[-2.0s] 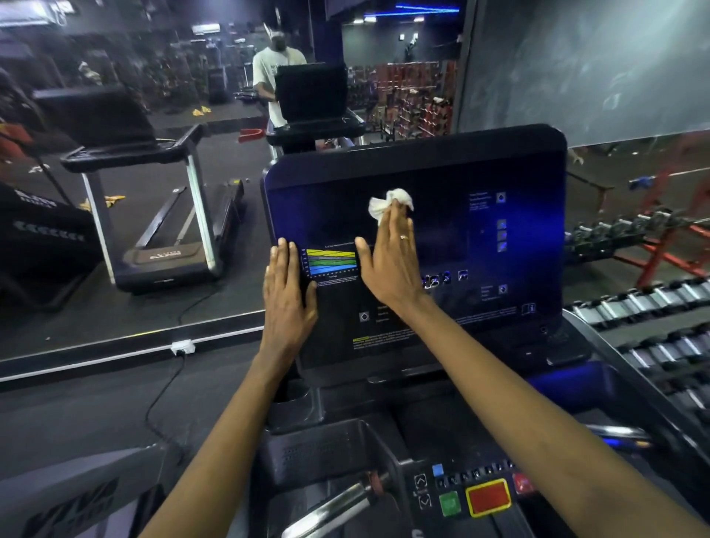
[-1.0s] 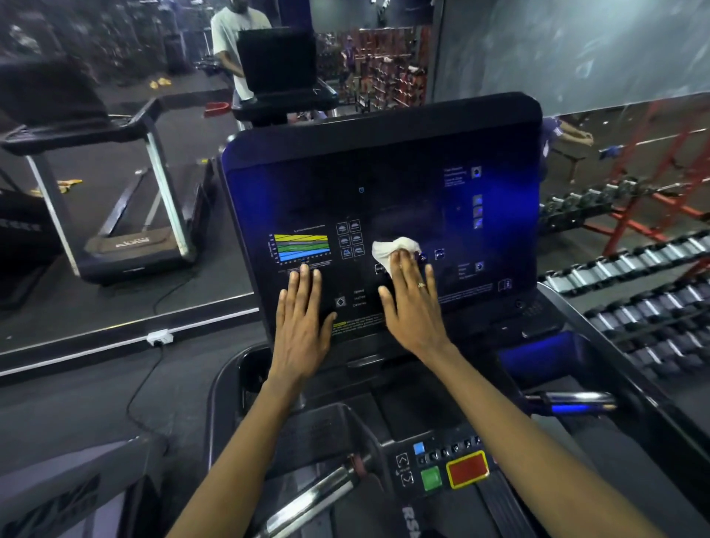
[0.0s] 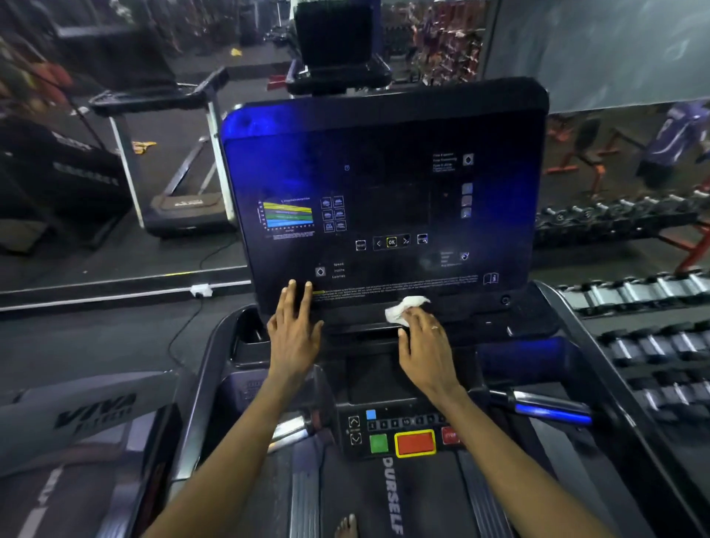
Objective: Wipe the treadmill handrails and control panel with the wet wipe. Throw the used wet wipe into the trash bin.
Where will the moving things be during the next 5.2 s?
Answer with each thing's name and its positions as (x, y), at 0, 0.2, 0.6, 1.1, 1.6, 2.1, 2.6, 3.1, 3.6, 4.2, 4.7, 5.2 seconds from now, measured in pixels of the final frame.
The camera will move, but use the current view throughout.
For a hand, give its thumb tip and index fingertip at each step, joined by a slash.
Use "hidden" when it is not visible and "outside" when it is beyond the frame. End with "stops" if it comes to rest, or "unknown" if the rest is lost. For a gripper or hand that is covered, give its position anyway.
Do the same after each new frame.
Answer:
white wet wipe: (406, 310) (402, 315) (383, 318) (403, 314) (361, 313) (226, 351) outside hidden hidden hidden hidden hidden
left hand: (319, 326)/(306, 287) (320, 333)/(314, 308) (324, 356)/(326, 326) (304, 359)/(306, 329) (227, 378)/(224, 345) outside/(32, 503) unknown
right hand: (405, 332)/(407, 315) (407, 329)/(402, 323) (393, 331)/(382, 325) (410, 316)/(409, 315) (355, 320)/(362, 330) (225, 363)/(217, 369) outside unknown

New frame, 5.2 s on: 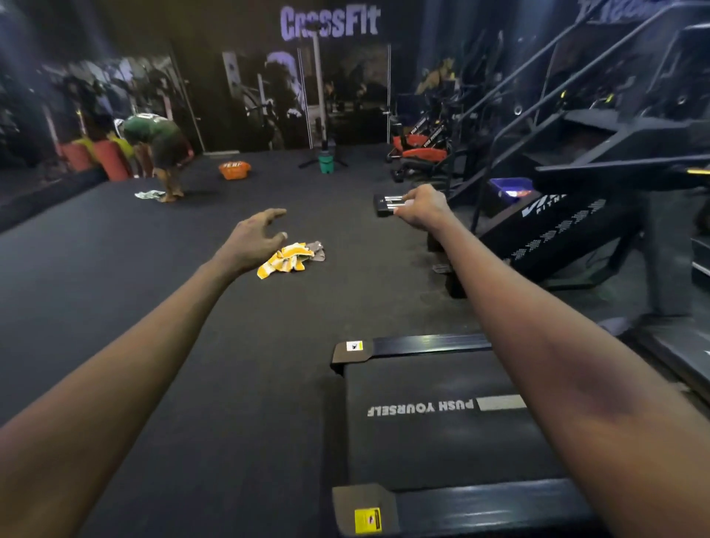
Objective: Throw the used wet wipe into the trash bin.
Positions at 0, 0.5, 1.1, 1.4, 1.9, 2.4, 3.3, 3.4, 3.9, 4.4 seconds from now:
white wet wipe: (407, 202) (356, 181) (323, 140) (317, 122) (324, 113) (340, 111) (344, 104) (344, 104) (342, 101) (334, 98)
left hand: (285, 237)/(284, 212) (267, 191)/(269, 177) (264, 146)/(265, 138) (272, 132)/(273, 126) (286, 118)/(286, 113) (308, 115)/(308, 111) (321, 106)/(321, 103) (322, 106)/(322, 103) (321, 103)/(320, 101) (317, 101)/(316, 99)
right hand: (395, 213)/(402, 206) (343, 183)/(350, 183) (313, 142)/(320, 142) (311, 124)/(316, 124) (319, 114)/(323, 115) (336, 112)/(339, 112) (341, 104)/(343, 105) (341, 104)/(343, 105) (339, 101)/(340, 101) (332, 99)/(334, 99)

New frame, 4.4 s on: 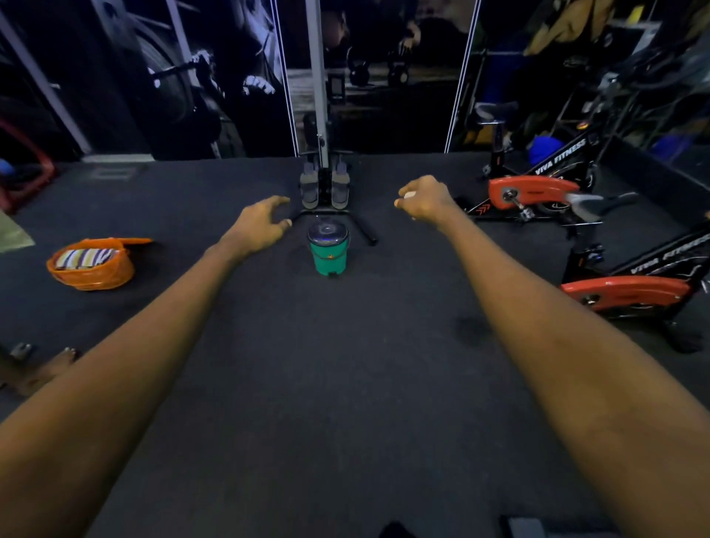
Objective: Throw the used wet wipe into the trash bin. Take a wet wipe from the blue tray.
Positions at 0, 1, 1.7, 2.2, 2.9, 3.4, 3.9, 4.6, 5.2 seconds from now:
white wet wipe: (408, 195) (344, 121) (343, 174) (341, 215) (338, 232) (337, 236) (333, 227) hidden hidden
round black trash bin lid: (327, 232) (327, 232) (327, 232) (327, 232) (331, 239) (333, 243) (324, 200) (324, 217) (324, 218)
left hand: (288, 222)/(284, 199) (292, 129)/(291, 124) (308, 182)/(307, 186) (329, 232)/(328, 234) unknown
right hand: (394, 202)/(400, 195) (337, 123)/(340, 124) (340, 178)/(340, 179) (340, 219)/(339, 216) (336, 234)/(335, 234) (335, 237)/(334, 237) (325, 231)/(329, 229) (342, 229)/(348, 231) (352, 209)/(361, 212)

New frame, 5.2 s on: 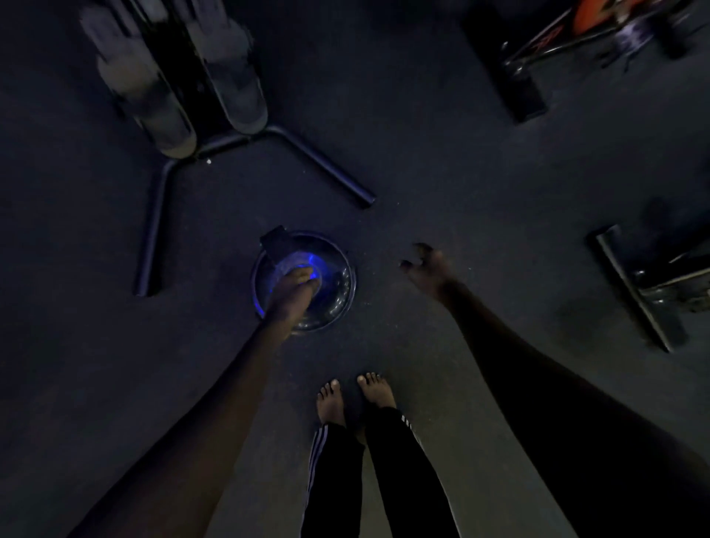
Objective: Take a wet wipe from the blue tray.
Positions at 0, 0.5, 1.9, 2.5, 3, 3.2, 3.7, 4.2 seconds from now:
right hand: (399, 261)/(414, 244) outside unknown

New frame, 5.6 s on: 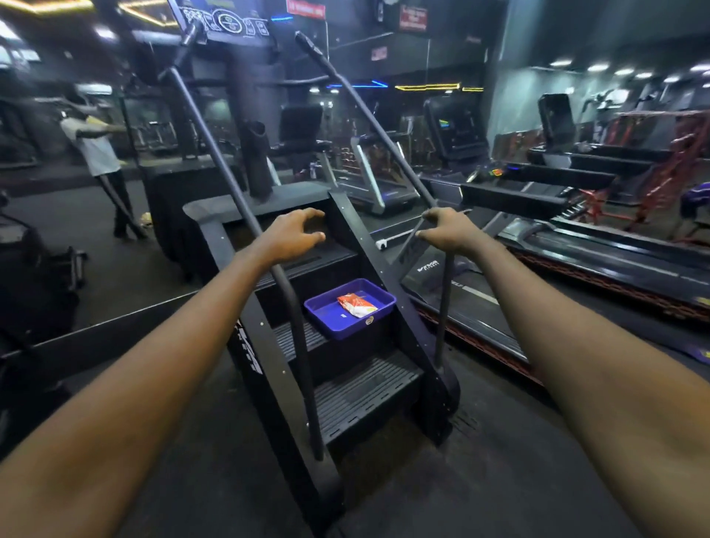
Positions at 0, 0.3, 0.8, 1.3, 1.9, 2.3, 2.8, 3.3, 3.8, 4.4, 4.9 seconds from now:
white wet wipe: hidden hidden hidden hidden hidden hidden hidden hidden hidden (360, 294) (360, 273)
left hand: (322, 235)/(322, 213) (330, 221)/(327, 206) (343, 230)/(335, 221) (343, 262)/(337, 257) (346, 302)/(341, 300) (341, 307)/(335, 306) (335, 309)/(330, 307) (333, 310)/(328, 308) (334, 310)/(329, 309) (335, 308)/(329, 306) (333, 288)/(325, 285)
right hand: (417, 233)/(424, 215) (408, 208)/(411, 194) (388, 210)/(386, 203) (371, 246)/(369, 246) (376, 295)/(372, 298) (365, 296)/(356, 296) (361, 299)/(357, 302) (359, 300)/(357, 301) (355, 300)/(356, 300) (356, 297)/(359, 296) (357, 273)/(358, 279)

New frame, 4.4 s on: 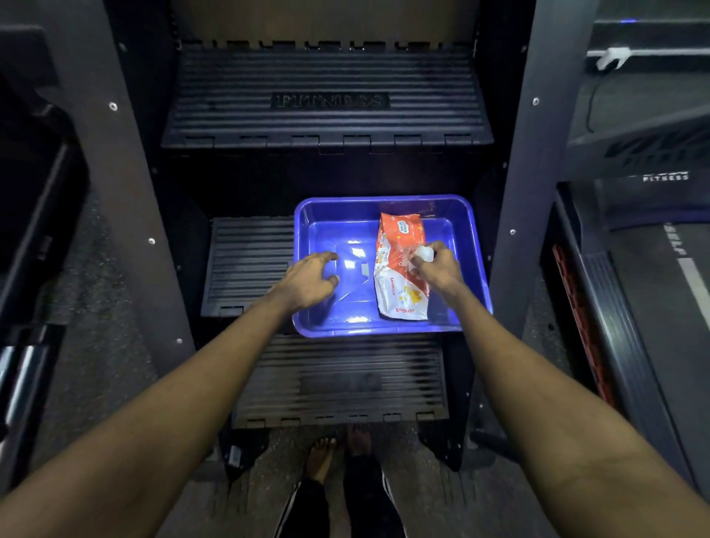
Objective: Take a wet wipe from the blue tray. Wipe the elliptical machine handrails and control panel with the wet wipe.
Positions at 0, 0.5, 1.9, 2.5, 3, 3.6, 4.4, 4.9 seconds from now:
white wet wipe: (424, 254) (439, 236) hidden hidden hidden hidden hidden hidden
left hand: (332, 277)/(332, 256) (312, 271)/(310, 237) unknown
right hand: (411, 257)/(420, 254) (426, 236)/(425, 245) unknown

